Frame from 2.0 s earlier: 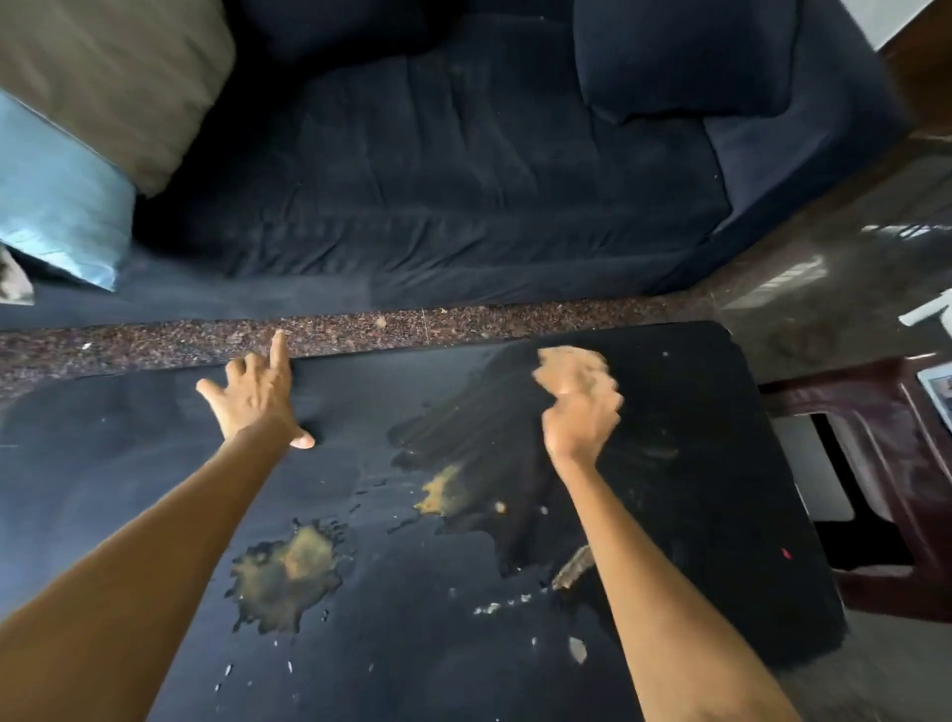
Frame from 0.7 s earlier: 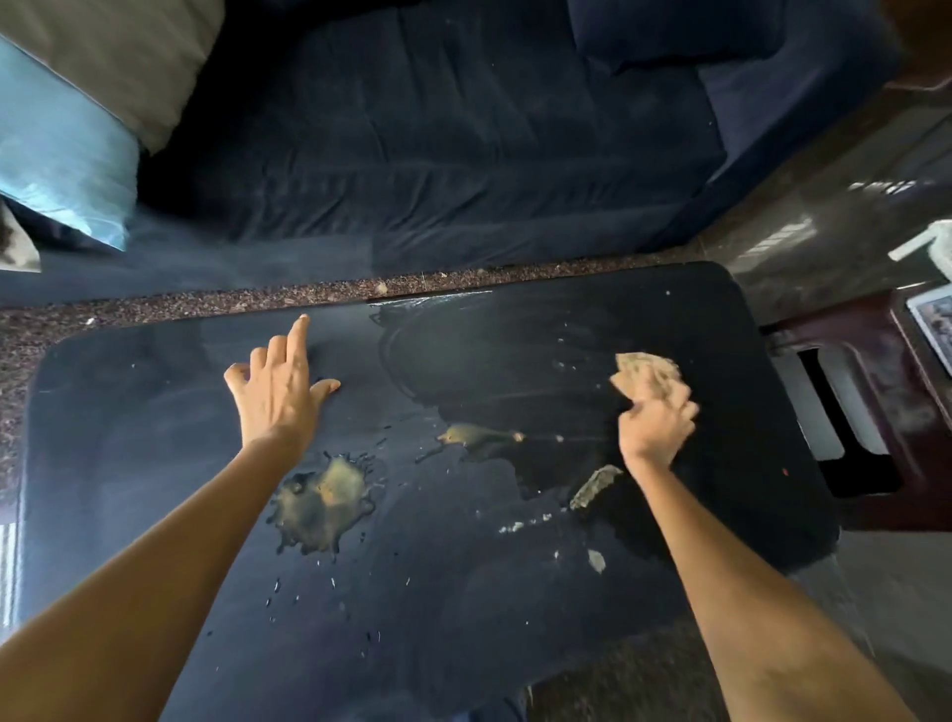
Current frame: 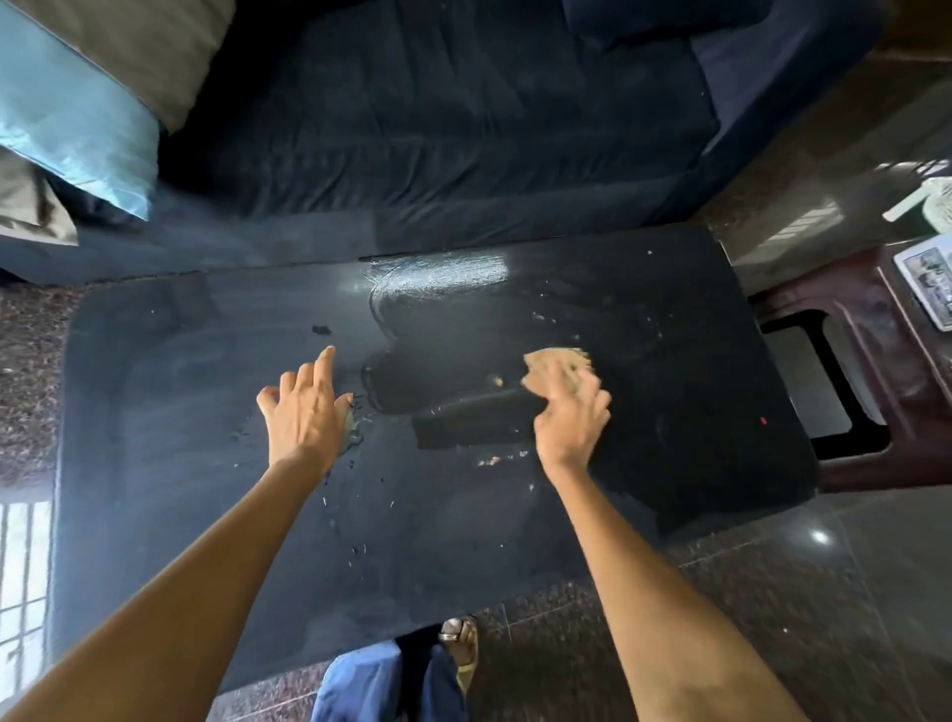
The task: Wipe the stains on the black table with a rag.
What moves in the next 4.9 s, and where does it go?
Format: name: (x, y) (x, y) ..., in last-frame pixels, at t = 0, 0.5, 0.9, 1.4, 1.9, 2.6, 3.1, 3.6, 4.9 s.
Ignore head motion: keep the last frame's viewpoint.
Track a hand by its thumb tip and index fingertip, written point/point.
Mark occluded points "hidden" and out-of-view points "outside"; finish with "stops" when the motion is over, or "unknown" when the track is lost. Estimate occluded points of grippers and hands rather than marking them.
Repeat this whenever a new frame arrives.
tan cleaning rag: (556, 371) (588, 443) (529, 512) (607, 488) (778, 473) (567, 455) (542, 473) (480, 492) (460, 522)
left hand: (345, 393)/(324, 347) (426, 438)/(407, 391) (469, 463)/(452, 415) (504, 471)/(491, 421) (537, 468)/(527, 418) (405, 478)/(395, 430) (235, 497)/(219, 443) (176, 550)/(151, 460) (175, 549)/(159, 465)
right hand: (557, 414)/(549, 363) (605, 502)/(591, 449) (555, 565)/(527, 513) (604, 545)/(607, 487) (761, 496)/(798, 479) (540, 502)/(565, 444) (523, 519)/(541, 464) (498, 541)/(475, 488) (482, 575)/(455, 524)

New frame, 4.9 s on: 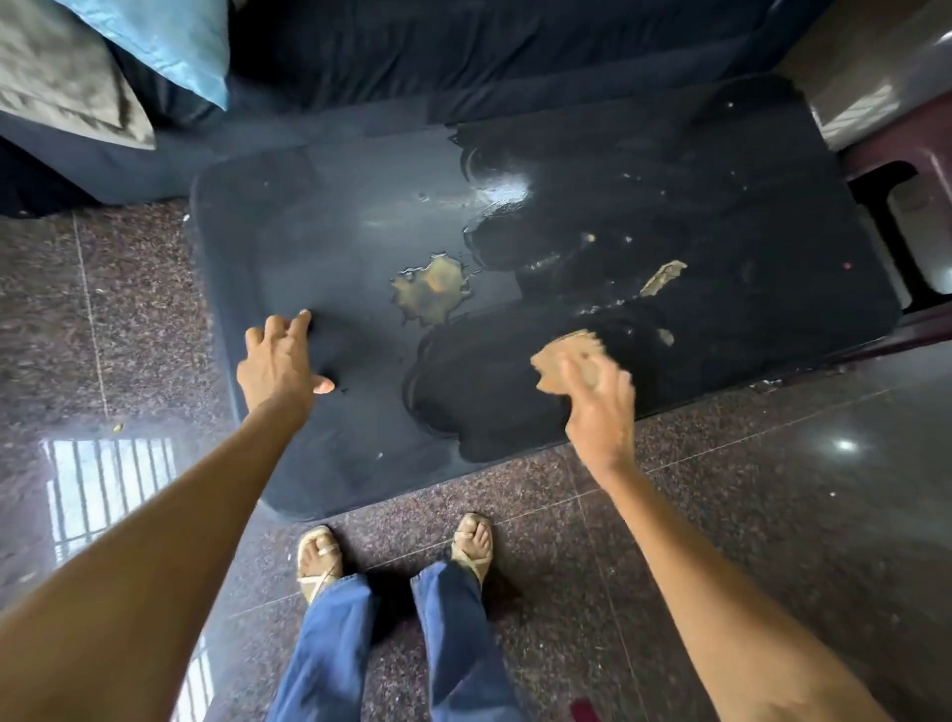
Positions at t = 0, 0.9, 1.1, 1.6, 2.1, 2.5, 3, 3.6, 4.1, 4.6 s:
tan cleaning rag: (567, 360) (414, 396) (273, 423) (319, 421) (407, 413) (244, 441) (284, 359) (355, 321) (482, 269) (398, 289)
left hand: (327, 385)/(301, 315) (181, 378)/(188, 359) (181, 379)/(188, 361) (196, 368)/(203, 352) (201, 371)/(208, 355) (150, 370)/(160, 356) (138, 342)/(151, 331) (183, 327)/(194, 317) (225, 300)/(198, 259) (211, 270)/(193, 248)
right hand: (589, 405)/(564, 361) (376, 440)/(399, 382) (293, 480)/(260, 419) (296, 466)/(298, 410) (407, 470)/(401, 404) (285, 470)/(226, 440) (341, 391)/(276, 352) (374, 376)/(346, 313) (499, 316)/(470, 263) (445, 319)/(393, 286)

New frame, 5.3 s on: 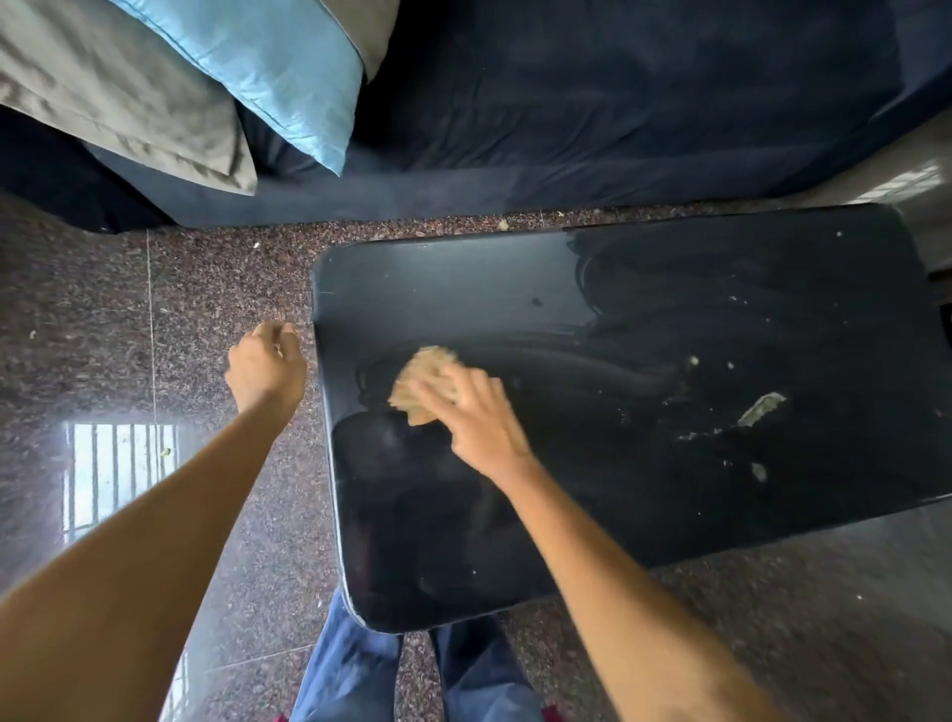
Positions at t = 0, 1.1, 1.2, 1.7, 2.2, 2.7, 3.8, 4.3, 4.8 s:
tan cleaning rag: (424, 384) (353, 325) (326, 308) (345, 271) (421, 299) (451, 273) (579, 251) (373, 278) (639, 252)
left hand: (282, 324)/(284, 336) (246, 329)/(260, 346) (248, 327)/(263, 343) (270, 317)/(286, 308) (274, 322)/(290, 314) (267, 306)/(282, 299) (317, 326)/(305, 329) (333, 333)/(301, 335) (302, 323)/(277, 332)
right hand: (473, 424)/(422, 382) (355, 377)/(347, 318) (351, 348)/(317, 304) (351, 313)/(340, 270) (408, 349)/(416, 287) (450, 322)/(447, 260) (586, 291)/(567, 245) (393, 306)/(355, 275) (614, 275)/(650, 241)

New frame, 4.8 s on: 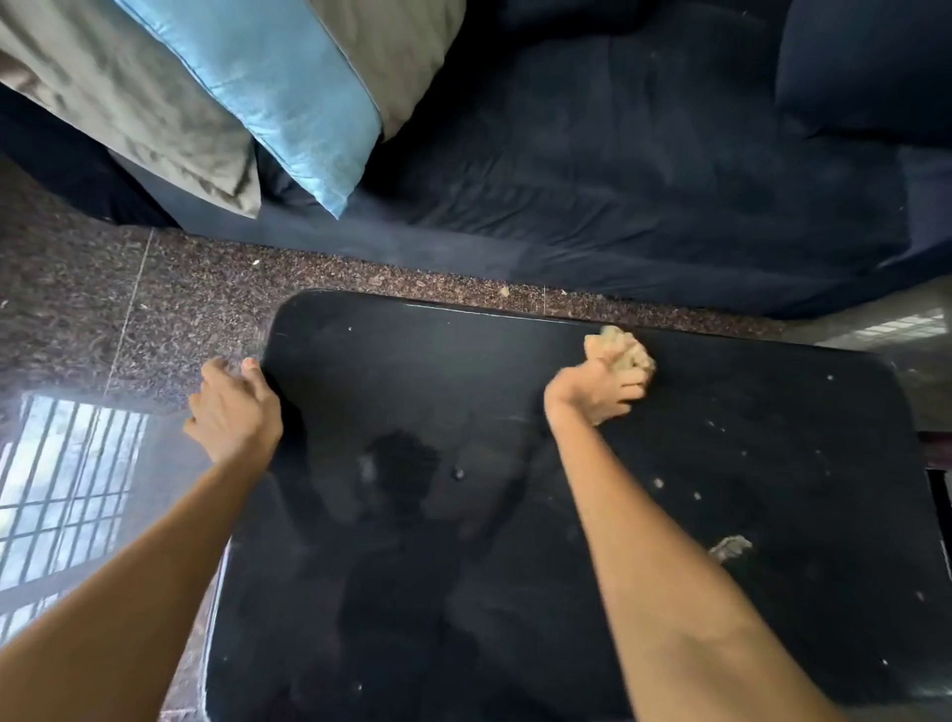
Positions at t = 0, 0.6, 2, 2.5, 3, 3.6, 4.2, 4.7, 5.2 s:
tan cleaning rag: (619, 356) (458, 329) (823, 343) (745, 344) (903, 412) (805, 438) (661, 497) (905, 527) (732, 567)
left hand: (243, 363)/(218, 365) (334, 368)/(297, 353) (663, 364)/(629, 346) (664, 366)/(632, 346) (693, 394)/(664, 373) (688, 396)/(657, 371) (684, 418)/(652, 392) (671, 456)/(643, 426) (684, 497)/(653, 464)
right hand: (590, 374)/(632, 347) (476, 369)/(452, 322) (820, 377)/(810, 335) (739, 383)/(737, 344) (889, 447)/(908, 401) (817, 472)/(789, 431) (667, 553)/(642, 507) (875, 557)/(911, 514) (756, 614)/(730, 565)

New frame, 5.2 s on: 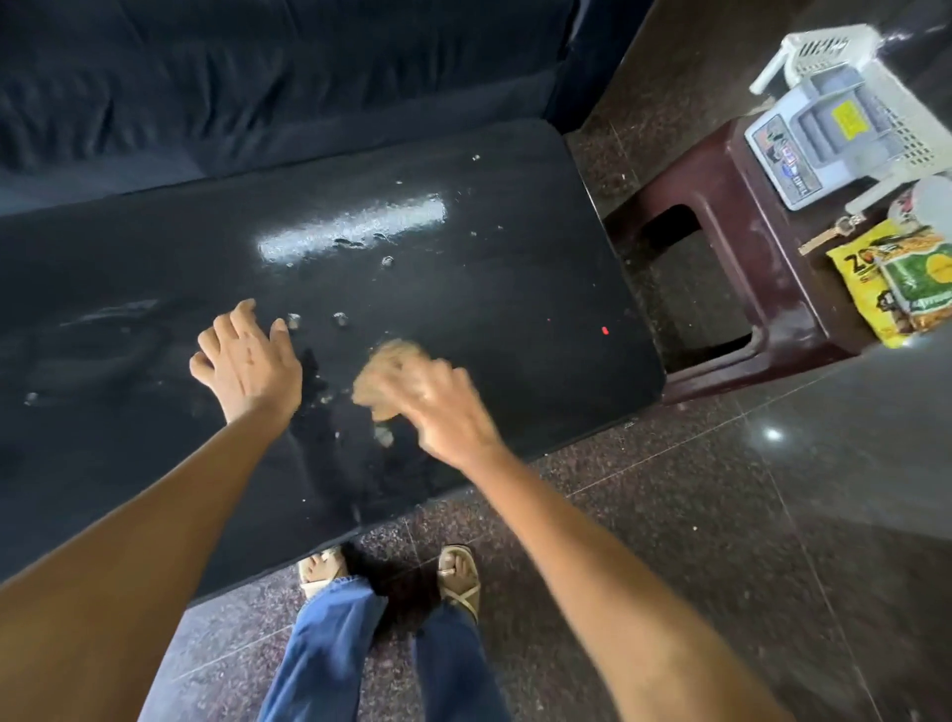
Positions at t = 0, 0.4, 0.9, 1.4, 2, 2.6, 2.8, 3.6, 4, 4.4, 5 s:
tan cleaning rag: (390, 377) (611, 341) (473, 410) (450, 401) (457, 430) (44, 575) (273, 463) outside outside outside (104, 443)
left hand: (274, 325)/(246, 306) (316, 359)/(285, 344) (309, 387)/(274, 370) (139, 476)/(103, 461) outside outside outside outside outside outside outside
right hand: (435, 411)/(382, 375) (589, 376)/(618, 331) (503, 442)/(463, 408) (436, 451)/(450, 389) (458, 475)/(452, 420) (135, 579)/(37, 572) (312, 490)/(250, 460) outside outside outside (109, 504)/(96, 432)

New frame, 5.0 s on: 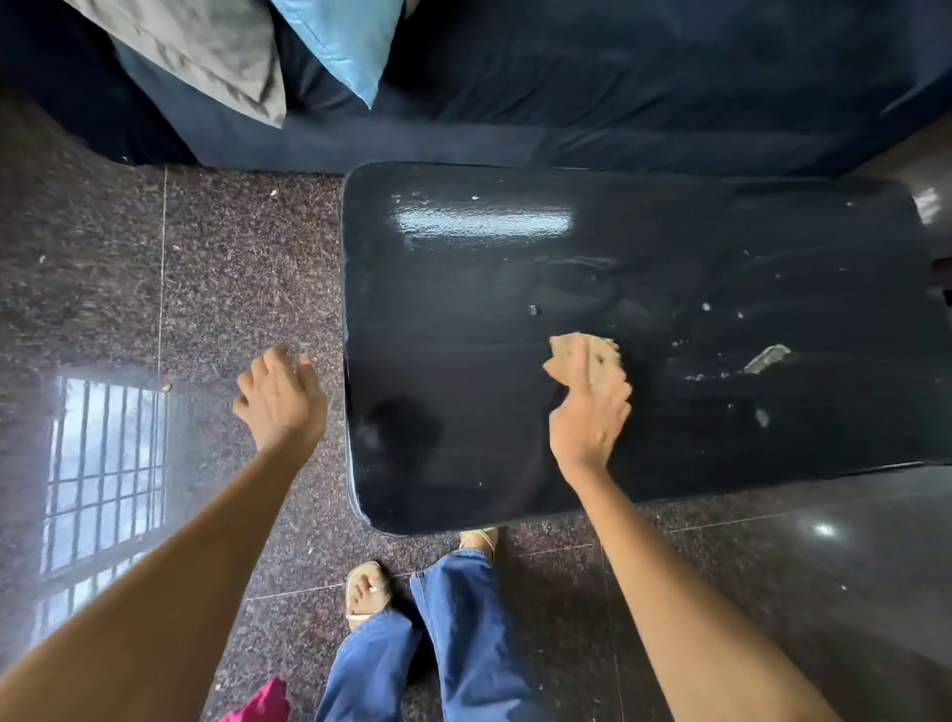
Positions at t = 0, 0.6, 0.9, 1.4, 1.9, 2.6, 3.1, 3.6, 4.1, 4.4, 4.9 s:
tan cleaning rag: (583, 360) (494, 363) (673, 345) (620, 310) (632, 326) (802, 339) (951, 351) (800, 368) outside (760, 277) (899, 266)
left hand: (300, 360)/(283, 354) (328, 366)/(314, 359) (366, 350)/(340, 338) (466, 298)/(435, 279) (505, 282)/(475, 266) (626, 312)/(595, 295) (728, 311)/(698, 295) (771, 314)/(741, 296) (742, 310)/(714, 294) (733, 289)/(704, 273) (704, 262)/(674, 248)
right hand: (574, 409)/(576, 350) (524, 416)/(486, 362) (655, 385)/(675, 331) (622, 367)/(613, 309) (617, 380)/(625, 320) (758, 364)/(792, 321) (932, 384)/(947, 338) (815, 420)/(802, 366) (926, 362)/outside (761, 321)/(757, 270) (862, 290)/(907, 250)

